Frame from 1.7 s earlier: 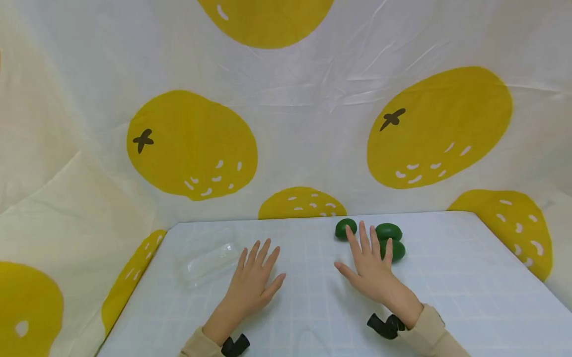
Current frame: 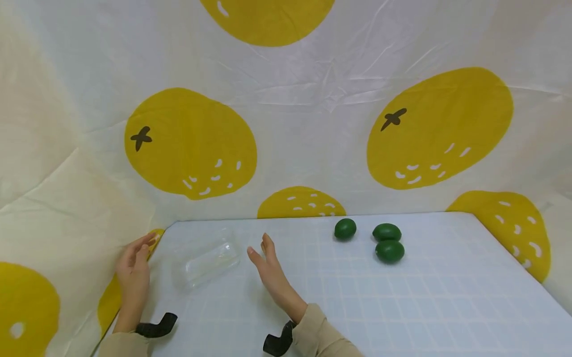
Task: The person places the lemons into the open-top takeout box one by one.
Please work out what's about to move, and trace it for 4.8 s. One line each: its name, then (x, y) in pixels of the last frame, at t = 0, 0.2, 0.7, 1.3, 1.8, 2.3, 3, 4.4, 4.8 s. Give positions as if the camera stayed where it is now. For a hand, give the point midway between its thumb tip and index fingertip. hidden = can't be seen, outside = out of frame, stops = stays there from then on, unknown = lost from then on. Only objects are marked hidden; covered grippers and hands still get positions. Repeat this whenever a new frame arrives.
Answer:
clear plastic takeout box: (209, 260) (209, 260) (209, 260) (210, 258) (213, 257) (218, 255) (232, 257) (270, 259) (280, 260)
left hand: (144, 241) (152, 244) (161, 251) (165, 253) (169, 253) (175, 254) (194, 256) (237, 265) (249, 269)
right hand: (255, 242) (249, 250) (245, 260) (237, 259) (238, 261) (245, 261) (263, 255) unknown

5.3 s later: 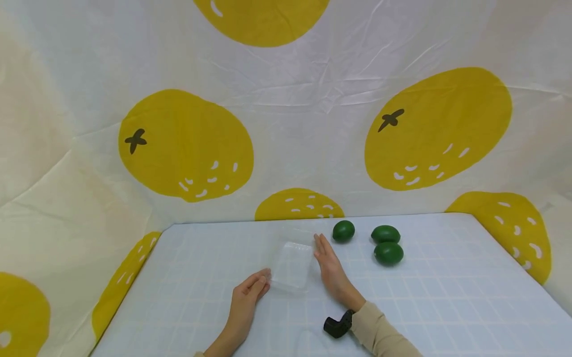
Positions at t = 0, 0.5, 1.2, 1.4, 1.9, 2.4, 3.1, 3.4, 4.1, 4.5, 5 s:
clear plastic takeout box: (292, 264) (304, 261) stops
left hand: (265, 277) (282, 280) (281, 279) (281, 279) (277, 275) (269, 247) (279, 258) stops
right hand: (318, 245) (323, 241) (320, 243) (320, 243) (321, 243) (320, 243) (322, 245) (327, 251) (386, 229) (388, 242) (385, 250)

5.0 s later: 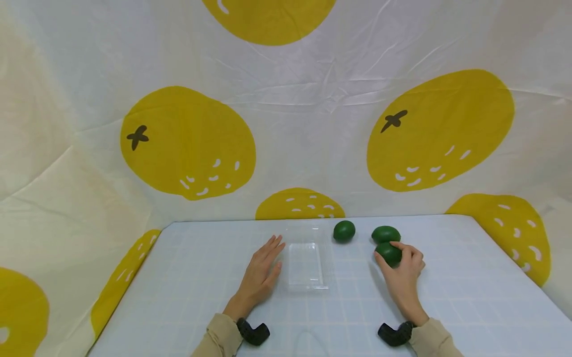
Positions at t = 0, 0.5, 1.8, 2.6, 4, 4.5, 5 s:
green lemon: (389, 254) (389, 254) (384, 255) (349, 249) (300, 243) (297, 247) (296, 246)
right hand: (386, 251) (385, 253) (382, 254) (346, 247) (293, 245) (289, 254) (291, 247)

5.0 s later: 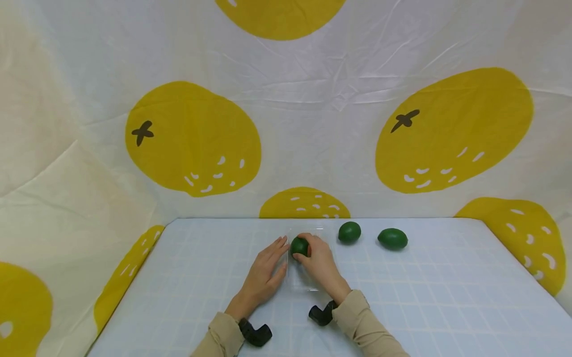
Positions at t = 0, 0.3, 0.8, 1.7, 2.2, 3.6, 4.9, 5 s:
green lemon: (349, 232) (349, 232) (349, 232) (349, 232) (349, 232) (351, 236) (322, 240) (321, 243)
right hand: (296, 247) (300, 248) (300, 247) (338, 222) (348, 225) (346, 233) (317, 242) (316, 246)

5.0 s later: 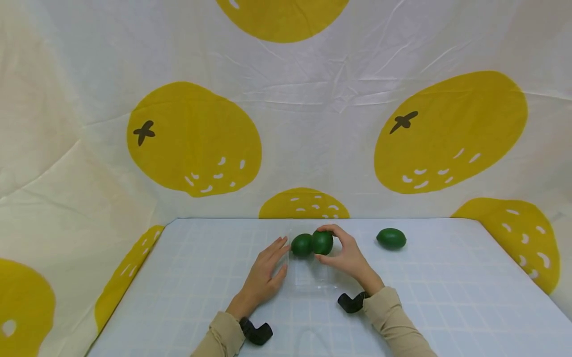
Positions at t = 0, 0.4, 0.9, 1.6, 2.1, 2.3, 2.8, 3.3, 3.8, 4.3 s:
green lemon: (322, 242) (321, 252) (319, 260) stops
right hand: (316, 245) (314, 258) (313, 263) (314, 254) (365, 223) (387, 223) (389, 234) stops

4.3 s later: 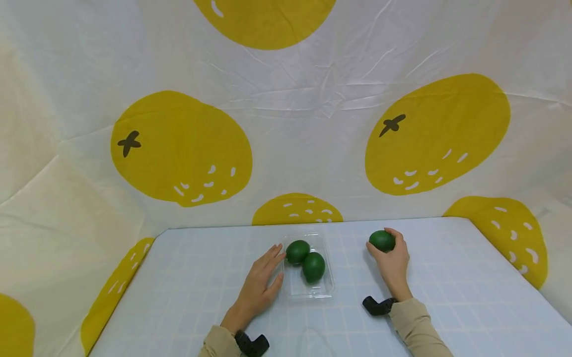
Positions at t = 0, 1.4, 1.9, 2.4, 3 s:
green lemon: (382, 241) (319, 249) (300, 269) (295, 273) (295, 277)
right hand: (380, 238) (315, 253) (295, 274) (292, 280) (291, 286)

